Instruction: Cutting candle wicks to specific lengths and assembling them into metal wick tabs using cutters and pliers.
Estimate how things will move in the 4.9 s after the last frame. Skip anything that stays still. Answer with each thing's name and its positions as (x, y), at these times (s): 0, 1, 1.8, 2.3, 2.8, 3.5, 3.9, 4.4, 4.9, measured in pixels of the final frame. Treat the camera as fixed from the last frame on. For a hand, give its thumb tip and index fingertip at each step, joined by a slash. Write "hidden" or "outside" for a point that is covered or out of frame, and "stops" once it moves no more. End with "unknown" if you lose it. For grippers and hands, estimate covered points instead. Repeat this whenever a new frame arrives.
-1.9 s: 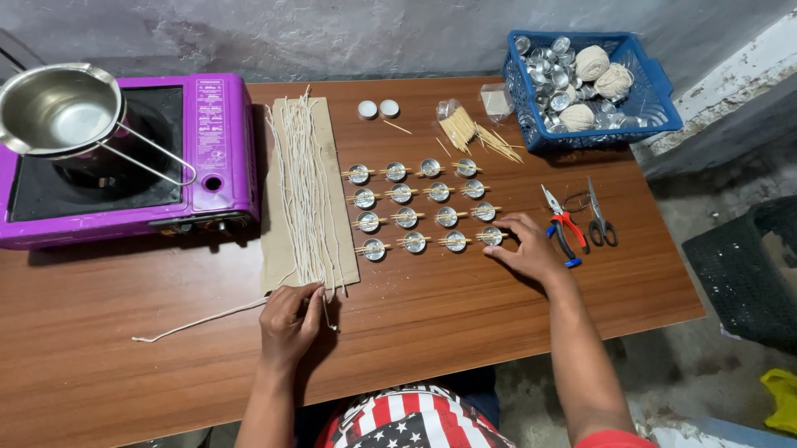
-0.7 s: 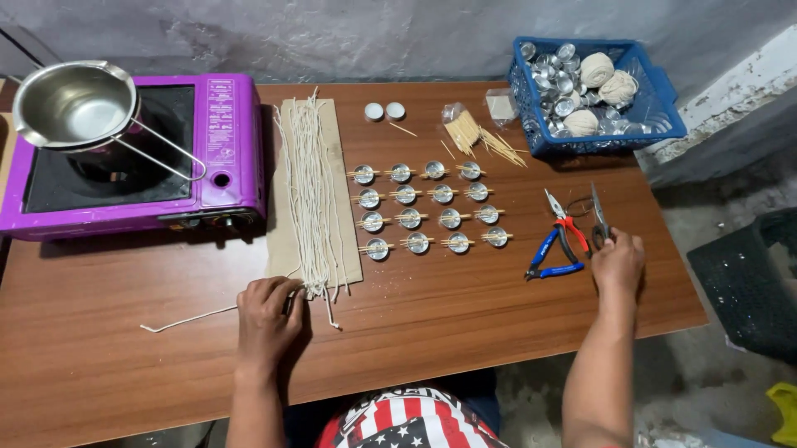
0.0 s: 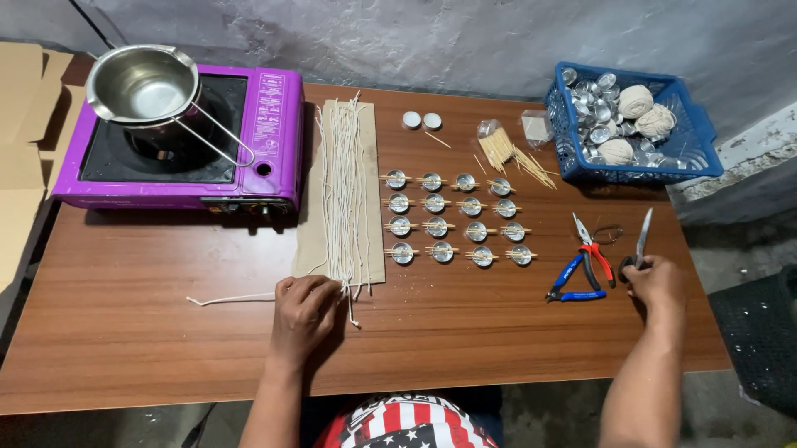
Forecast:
black-handled scissors: (639, 253) (418, 342) (395, 335) (391, 334) (391, 335) (393, 334) (394, 337) (405, 337) (556, 239)
long white wick string: (264, 297) (290, 312) (297, 314) (296, 314) (297, 315) (300, 316) (299, 314) (273, 309) (250, 291)
left hand: (339, 291)/(339, 286) (366, 296)/(361, 292) (372, 302)/(369, 298) (371, 302)/(369, 298) (369, 305)/(371, 296) (373, 304)/(373, 302) (374, 306)/(373, 301) (354, 293)/(349, 290) (324, 299)/(329, 298)
right hand: (630, 270)/(633, 266) (420, 358)/(414, 351) (393, 347)/(389, 337) (387, 345)/(384, 336) (387, 347)/(384, 339) (389, 345)/(388, 340) (388, 353)/(390, 343) (401, 353)/(394, 317) (552, 267)/(554, 237)

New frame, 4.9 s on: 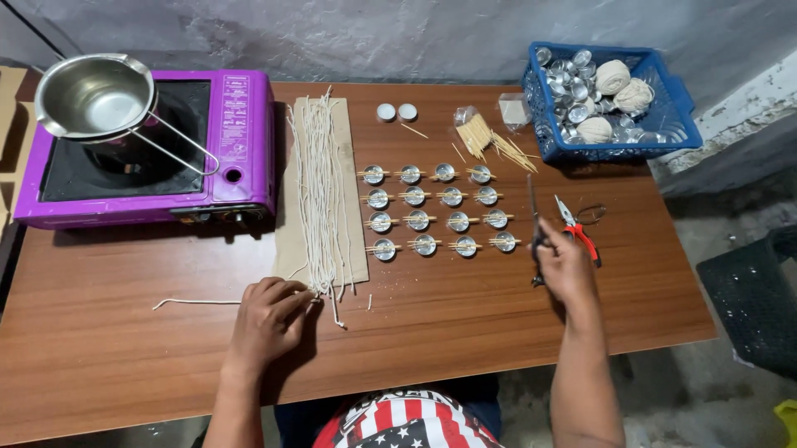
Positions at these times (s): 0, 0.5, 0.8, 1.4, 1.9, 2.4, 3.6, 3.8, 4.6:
black-handled scissors: (537, 224) (608, 212) (609, 214) (605, 220) stops
left hand: (307, 303)/(311, 302) (317, 263)/(326, 250) (308, 260)/(313, 251) stops
right hand: (535, 252)/(536, 222) (612, 231)/(619, 218) (612, 231)/(616, 218) (526, 180)/(526, 173) (475, 157)/(482, 158) (483, 151)/(483, 152) (498, 153)/(496, 150) (490, 153)/(490, 150) (510, 170)/(508, 168)

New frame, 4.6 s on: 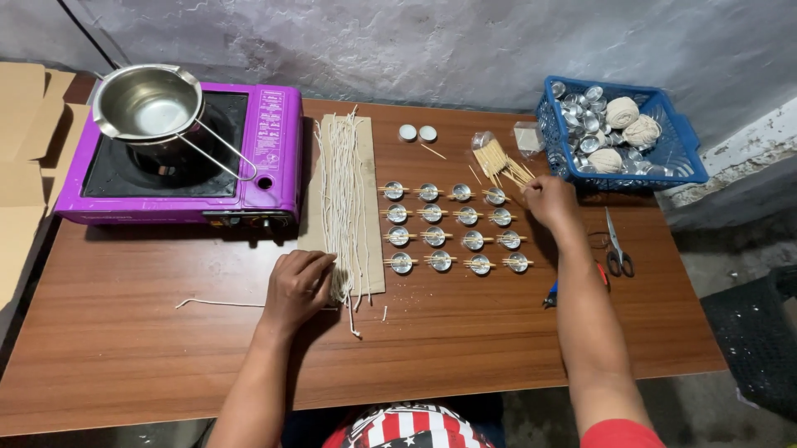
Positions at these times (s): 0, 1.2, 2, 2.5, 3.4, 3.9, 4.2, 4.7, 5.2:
pair of wooden toothpicks: (524, 184) (411, 271) (404, 273) (402, 271) (405, 274) (403, 273) (403, 274) (405, 279) (406, 288)
left hand: (330, 266)/(335, 260) (396, 281)/(401, 276) (403, 279)/(401, 260) (402, 274)/(395, 258) (403, 275)/(393, 260) (400, 273)/(389, 260) (401, 272)/(390, 261) (397, 277)/(397, 269) (395, 291)/(397, 289)
right hand: (525, 193)/(523, 191) (419, 276)/(414, 268) (418, 277)/(415, 271) (417, 279)/(415, 272) (418, 285)/(415, 278) (417, 282)/(414, 277) (416, 282)/(414, 276) (421, 288)/(419, 283) (413, 291)/(411, 289)

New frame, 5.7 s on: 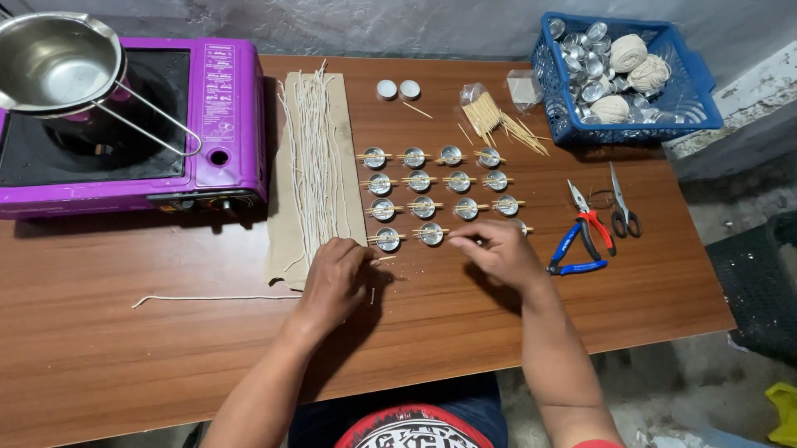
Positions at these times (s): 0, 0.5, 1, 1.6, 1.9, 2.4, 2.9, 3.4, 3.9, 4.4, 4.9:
pair of wooden toothpicks: (380, 260) (382, 258) (384, 259) (388, 263) (386, 258) (389, 257) (395, 260) stops
small thin rubber band: hidden hidden hidden (467, 273) (406, 272) (402, 275) (408, 259) (403, 258) stops
left hand: (376, 263)/(375, 261) (376, 262)/(374, 260) (377, 264)/(375, 262) (385, 268)/(385, 264) (382, 268)/(385, 265) (389, 269)/(388, 260) (396, 274)/(396, 266) (390, 273)/(394, 265) (395, 279)/(396, 273) (393, 270)/(393, 265) (394, 270)/(394, 268)
right hand: (452, 242)/(449, 239) (495, 277)/(497, 270) (488, 273)/(502, 280) (464, 274)/(464, 268) (409, 267)/(405, 262) (405, 272)/(401, 266) (414, 256)/(405, 242) (410, 258)/(401, 251) (411, 254)/(403, 244) (406, 258)/(401, 255) (410, 257)/(404, 257)

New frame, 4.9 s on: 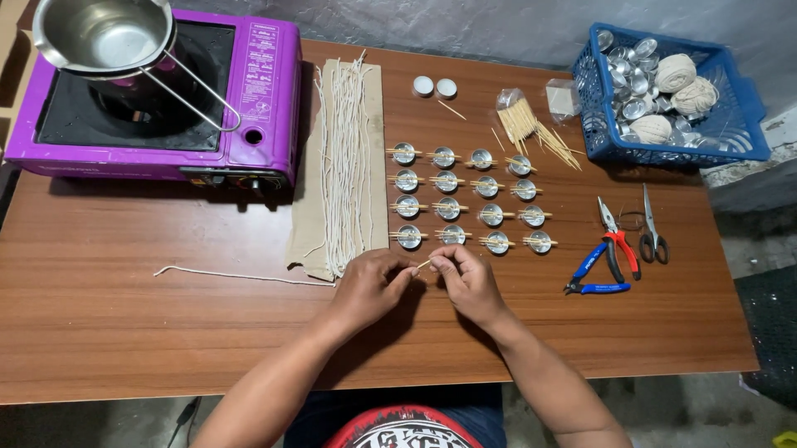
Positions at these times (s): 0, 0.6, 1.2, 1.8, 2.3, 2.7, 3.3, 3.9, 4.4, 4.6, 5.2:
pair of wooden toothpicks: (422, 264) (423, 266) (414, 259) (416, 262) (418, 268) (421, 287) (420, 300) (415, 285) (421, 267) (421, 267) (423, 279)
small thin rubber band: (423, 264) (423, 266) (418, 264) (416, 268) (414, 274) (414, 291) hidden hidden (417, 275) (417, 275) (417, 283)
left hand: (417, 270)/(416, 267) (412, 278)/(414, 275) (408, 267)/(410, 261) (409, 267)/(412, 263) (412, 279)/(415, 277) (414, 300)/(417, 300) (412, 308)/(404, 311) (409, 290)/(406, 293) (418, 277)/(418, 273) (418, 276)/(418, 271) (416, 287)/(421, 284)
right hand: (433, 258)/(427, 258) (435, 259)/(429, 262) (425, 269)/(422, 267) (421, 273)/(418, 268) (418, 276)/(419, 275) (421, 287)/(419, 285) (421, 287)/(418, 291) (419, 277)/(416, 278) (425, 274)/(420, 274) stops

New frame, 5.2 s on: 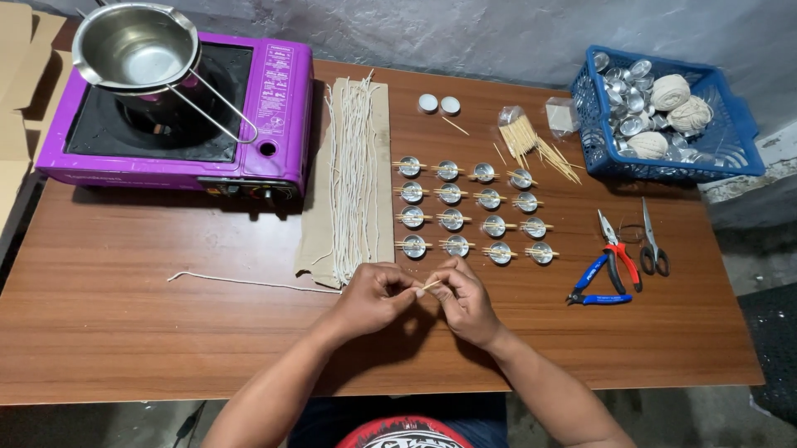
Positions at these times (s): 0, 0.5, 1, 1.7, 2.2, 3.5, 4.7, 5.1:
pair of wooden toothpicks: (427, 286) (426, 317) (424, 290) (426, 280) stops
left hand: (421, 293)/(425, 291) (414, 325)/(416, 326) (411, 293)/(406, 296) (411, 286)/(410, 291) (421, 287)/(424, 283) (414, 281)/(415, 284) (426, 292)/(421, 295) (421, 287)/(420, 291)
right hand: (432, 283)/(426, 287) (428, 313)/(424, 309) (430, 293)/(427, 282) (425, 292)/(425, 288) (431, 289)/(431, 290) (436, 288)/(430, 280) stops

